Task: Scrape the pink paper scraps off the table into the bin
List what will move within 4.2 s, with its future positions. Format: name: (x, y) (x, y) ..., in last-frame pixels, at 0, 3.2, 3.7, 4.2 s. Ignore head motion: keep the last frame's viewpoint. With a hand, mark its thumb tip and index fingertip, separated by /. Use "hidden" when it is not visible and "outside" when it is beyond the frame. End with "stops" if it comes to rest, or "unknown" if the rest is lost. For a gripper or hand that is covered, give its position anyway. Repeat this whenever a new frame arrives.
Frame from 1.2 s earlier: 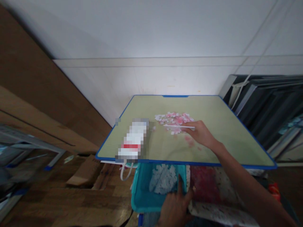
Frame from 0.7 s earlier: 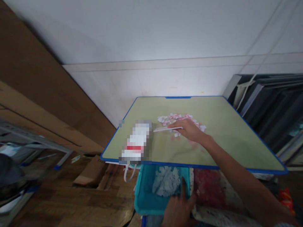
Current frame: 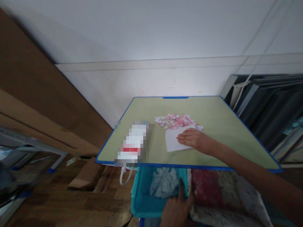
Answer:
white plastic scraper: (179, 139) (188, 131) (179, 139) (199, 142)
right hand: (183, 143)/(177, 144) (191, 132)/(187, 132) (183, 139)/(179, 142) (202, 142)/(197, 146)

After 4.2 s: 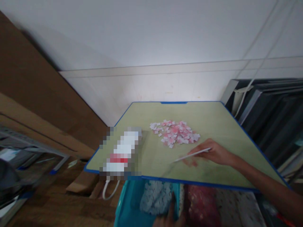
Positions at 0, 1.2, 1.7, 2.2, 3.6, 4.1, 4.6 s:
white plastic scraper: (192, 155) (164, 158) (183, 160) (203, 158) (195, 141) (193, 151) (205, 156)
small bunch of translucent pink scraps: (190, 162) (190, 162) (197, 160) (208, 162) (209, 161) (209, 161) (215, 165)
right hand: (195, 156)/(190, 159) (169, 158)/(169, 159) (187, 157)/(183, 161) (210, 154)/(205, 157) (200, 139)/(199, 140) (201, 148)/(199, 146) (212, 153)/(210, 152)

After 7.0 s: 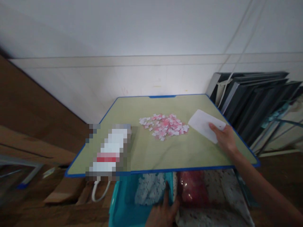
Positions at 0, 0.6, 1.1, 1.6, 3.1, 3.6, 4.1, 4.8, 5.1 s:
white plastic scraper: (206, 125) (204, 138) (196, 152) (177, 160) (179, 146) (173, 148) (172, 151) (174, 155) (184, 154)
white paper scrap: hidden (180, 146) (174, 152) (156, 166) hidden hidden hidden hidden hidden
white paper scrap: hidden hidden hidden hidden (157, 149) (151, 157) (146, 168) stops
left hand: (172, 226)/(180, 194) outside/(180, 194) outside/(180, 192) outside/(180, 190) outside/(181, 193) outside/(181, 191) stops
right hand: (209, 126)/(209, 125) (208, 137)/(207, 136) (200, 153)/(197, 156) (182, 160)/(179, 162) (183, 146)/(183, 150) (178, 146)/(176, 148) (175, 152)/(173, 156) (177, 156)/(175, 159) (185, 158)/(182, 159)

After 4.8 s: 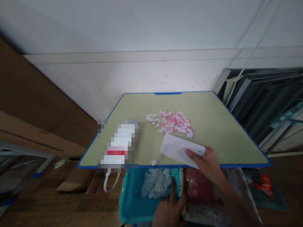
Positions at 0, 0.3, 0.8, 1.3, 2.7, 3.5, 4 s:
white plastic scraper: (182, 151) (192, 150) (209, 153) (179, 158) (185, 139) (213, 151) (193, 146)
right hand: (185, 152)/(182, 155) (193, 154)/(190, 155) (209, 155)/(210, 154) (183, 159)/(180, 163) (189, 140)/(187, 141) (217, 152)/(218, 148) (196, 146)/(194, 148)

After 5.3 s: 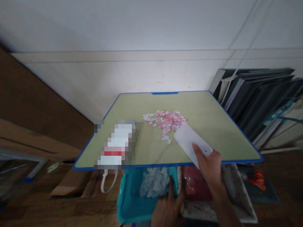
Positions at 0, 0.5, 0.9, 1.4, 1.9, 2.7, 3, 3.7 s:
white plastic scraper: (192, 145) (186, 145) (185, 147) (196, 158) (194, 157) (191, 157) (198, 151) (180, 160)
white paper scrap: (169, 142) (157, 152) stops
small cluster of white paper scraps: (165, 137) (163, 143) (163, 143) (170, 150) (169, 152) (167, 153) (176, 144) (158, 160)
right hand: (193, 147)/(192, 150) (189, 144)/(187, 146) (189, 147)/(188, 150) (200, 157)/(197, 156) (198, 155)/(196, 154) (194, 156)/(193, 157) (199, 154)/(197, 155) (183, 162)/(179, 164)

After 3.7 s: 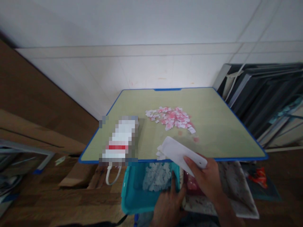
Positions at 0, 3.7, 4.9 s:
white plastic scraper: (183, 156) (162, 140) (181, 138)
right hand: (186, 158)/(181, 159) (159, 158)/(153, 138) (175, 157)/(174, 134)

